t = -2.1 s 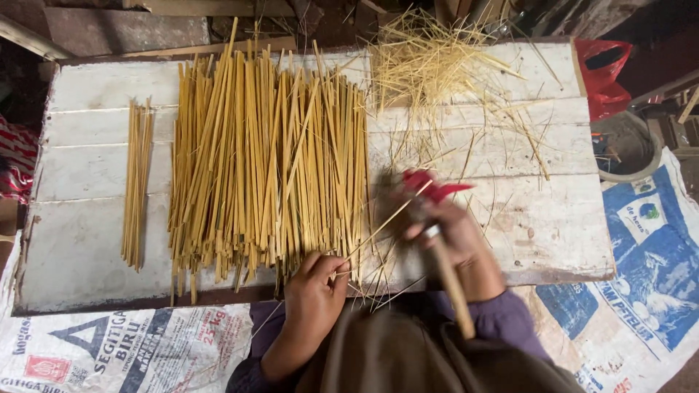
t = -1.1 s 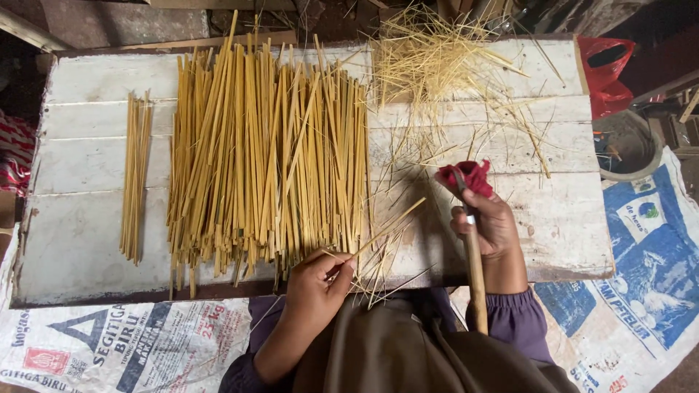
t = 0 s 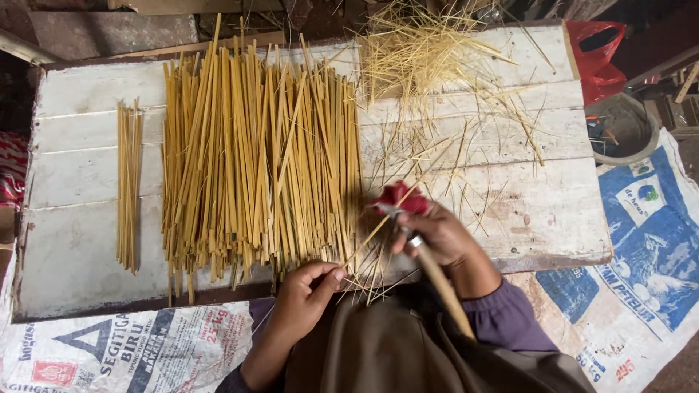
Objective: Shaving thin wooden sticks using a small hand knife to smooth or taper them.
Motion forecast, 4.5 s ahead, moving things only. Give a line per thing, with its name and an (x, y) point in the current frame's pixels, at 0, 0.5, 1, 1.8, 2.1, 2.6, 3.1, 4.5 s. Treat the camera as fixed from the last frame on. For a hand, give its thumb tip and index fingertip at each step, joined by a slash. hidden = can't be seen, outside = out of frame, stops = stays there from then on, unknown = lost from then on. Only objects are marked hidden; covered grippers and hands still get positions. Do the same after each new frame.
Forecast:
wooden-handled knife: (430, 269) (396, 288) (500, 223) (474, 225) (373, 210) (278, 228) (390, 257) (420, 275)
thin wooden stick: (379, 227) (380, 214) (393, 211) (378, 220) (212, 194) (132, 181) hidden hidden
left hand: (341, 273)/(346, 270) (348, 255)/(352, 253) (331, 279)/(333, 273) (312, 289)/(315, 282) (203, 266)/(205, 261) (149, 252)/(141, 251) (253, 207)/(245, 202) (355, 255)/(354, 243)
right hand: (400, 218)/(395, 218) (362, 253)/(356, 248) (495, 151)/(486, 136) (458, 164)/(448, 138) (320, 151)/(298, 118) (203, 191)/(188, 185) (365, 198)/(347, 183) (374, 235)/(360, 234)

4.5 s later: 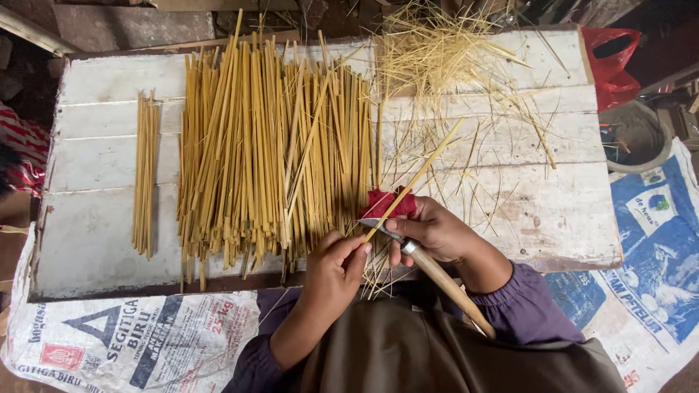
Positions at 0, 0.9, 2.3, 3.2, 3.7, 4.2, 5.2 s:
wooden-handled knife: (430, 270) (441, 269) (491, 225) (476, 235) (471, 234) (448, 253) (425, 275)
thin wooden stick: (410, 187) (393, 211) (403, 218) (404, 221) (397, 222) stops
left hand: (366, 249)/(365, 237) (355, 266)/(360, 255) (362, 275)/(362, 260) (359, 277)/(363, 273) (353, 278)/(352, 274) (352, 274)/(352, 270) (351, 266)/(354, 263)
right hand: (387, 228)/(372, 228) (413, 216)/(391, 208) (478, 162)/(462, 144) (457, 175)/(444, 152) (450, 176)/(437, 154) (419, 208)/(417, 207) (394, 232)/(377, 217)

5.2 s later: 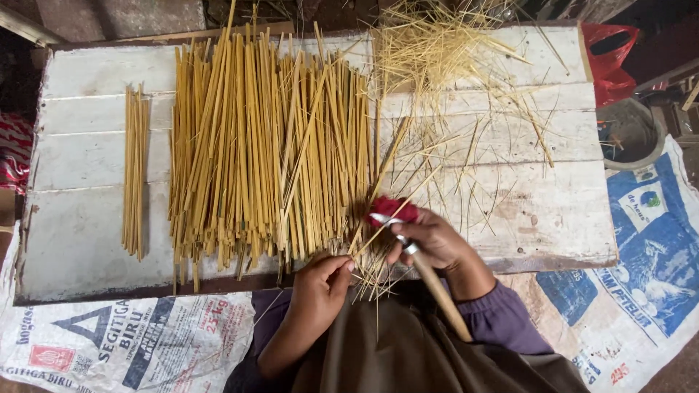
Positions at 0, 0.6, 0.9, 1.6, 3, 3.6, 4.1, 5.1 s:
wooden-handled knife: (425, 273) (449, 250) (402, 284) (406, 284) (403, 291) (432, 267) (476, 251) (467, 260)
thin wooden stick: (394, 215) (395, 219) (385, 215) (387, 213) (388, 223) (385, 236) (397, 232) (404, 217)
left hand: (350, 265)/(352, 261) (348, 272)/(349, 262) (347, 262)/(345, 255) (346, 257)/(345, 248) (356, 260)/(358, 258) (363, 264)/(366, 264) (378, 257)/(390, 249) (316, 268)/(328, 246)
right hand: (393, 230)/(376, 214) (426, 202)/(419, 200) (373, 250)/(361, 234) (374, 247)/(362, 236) (369, 260)/(357, 254) (408, 227)/(390, 204) (465, 201)/(456, 168) (453, 207)/(449, 202)

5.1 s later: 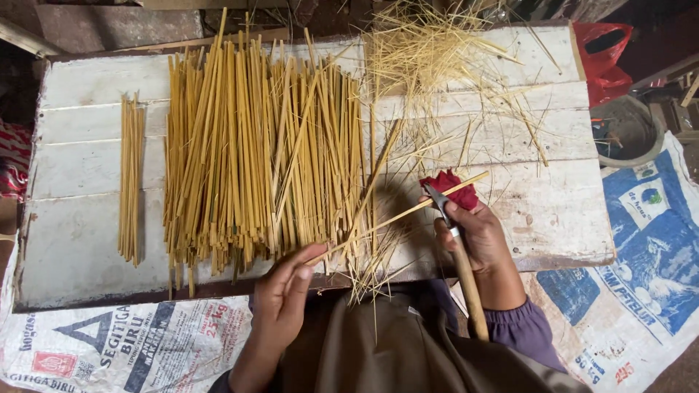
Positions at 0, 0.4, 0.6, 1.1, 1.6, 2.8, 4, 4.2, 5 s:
wooden-handled knife: (461, 260) (420, 276) (454, 252) (423, 280) (398, 294) (439, 249) (447, 248) (399, 294) (425, 269)
thin wooden stick: (395, 218) (386, 219) (381, 222) (382, 221) (383, 217) (384, 220) (377, 226) (380, 221) (367, 233)
left hand: (308, 270)/(320, 248) (348, 268)/(349, 257) (346, 270)/(348, 260) (350, 268)/(352, 267) (349, 270)/(353, 257) (348, 271)/(358, 262) (343, 274)/(358, 267) (346, 267)/(359, 262) (341, 266)/(344, 261)
right hand: (446, 207)/(443, 202) (392, 225)/(373, 203) (433, 196)/(423, 166) (391, 235)/(372, 229) (367, 260)/(359, 256) (412, 195)/(400, 194) (430, 189)/(413, 169) (368, 259)/(354, 252) (402, 220)/(384, 201)

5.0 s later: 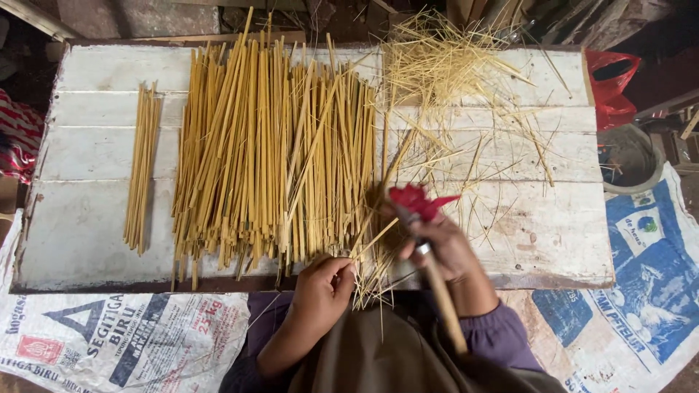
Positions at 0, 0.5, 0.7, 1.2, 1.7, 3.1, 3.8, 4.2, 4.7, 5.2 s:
wooden-handled knife: (433, 275) (397, 296) (446, 265) (405, 296) (407, 293) (458, 268) (476, 253) (466, 257) (438, 275) (413, 287)
thin wooden stick: (377, 237) (375, 242) (369, 243) (342, 266) (332, 276) (397, 232) (413, 224) (404, 225) (394, 229) (387, 230)
left hand: (350, 267)/(352, 263) (353, 264)/(358, 263) (348, 266)/(348, 264) (352, 259)/(354, 254) (354, 260)/(351, 264) (346, 279)/(350, 277) (349, 282)/(349, 274) (348, 284)/(352, 277) (352, 275)/(354, 273) (351, 268)/(354, 264)
right hand: (412, 226)/(396, 206) (369, 265)/(363, 260) (429, 215)/(412, 199) (375, 259)/(371, 251) (379, 258)/(362, 238) (438, 209)/(432, 211) (462, 195)/(446, 189) (447, 200)/(431, 177) (413, 228)/(397, 210) (386, 248)/(372, 235)

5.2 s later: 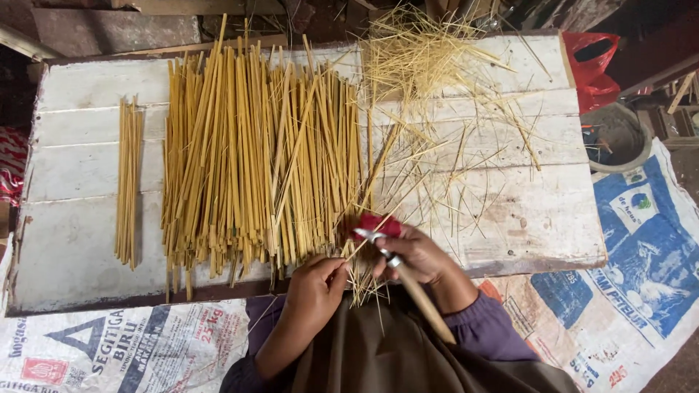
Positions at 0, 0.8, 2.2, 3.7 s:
wooden-handled knife: (407, 282) (435, 267) (397, 279) (400, 257)
thin wooden stick: (379, 226) (385, 227) (377, 216) (336, 230)
left hand: (344, 266)/(348, 262) (344, 273)/(343, 276) (338, 260)/(340, 256) (310, 267)/(314, 263)
right hand: (378, 245)/(365, 232) (405, 225)/(385, 205) (368, 247)/(350, 219) (367, 208)/(346, 179)

